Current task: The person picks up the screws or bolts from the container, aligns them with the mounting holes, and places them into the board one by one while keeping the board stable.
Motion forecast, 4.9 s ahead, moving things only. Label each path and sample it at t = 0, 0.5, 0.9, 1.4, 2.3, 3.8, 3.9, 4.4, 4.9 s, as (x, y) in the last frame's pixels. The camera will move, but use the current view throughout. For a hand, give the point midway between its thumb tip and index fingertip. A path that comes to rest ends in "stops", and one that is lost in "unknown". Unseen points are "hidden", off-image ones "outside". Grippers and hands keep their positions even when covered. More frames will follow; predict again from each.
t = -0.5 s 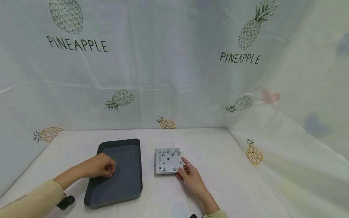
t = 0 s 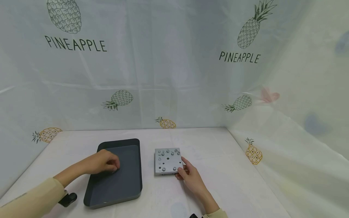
small silver screw: hidden (132, 163) (146, 161) (158, 166) stops
left hand: (116, 172) (132, 162) (146, 163) (157, 167) (160, 168) (140, 163) (135, 162) (116, 159) (119, 191)

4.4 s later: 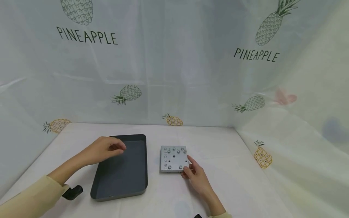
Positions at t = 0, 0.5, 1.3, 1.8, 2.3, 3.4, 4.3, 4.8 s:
small silver screw: (111, 196) (111, 196) (112, 195) (115, 190) (117, 186) hidden (135, 158) (151, 152)
left hand: (123, 154) (125, 186) (114, 196) (112, 200) (115, 191) (120, 181) (136, 158) (152, 151)

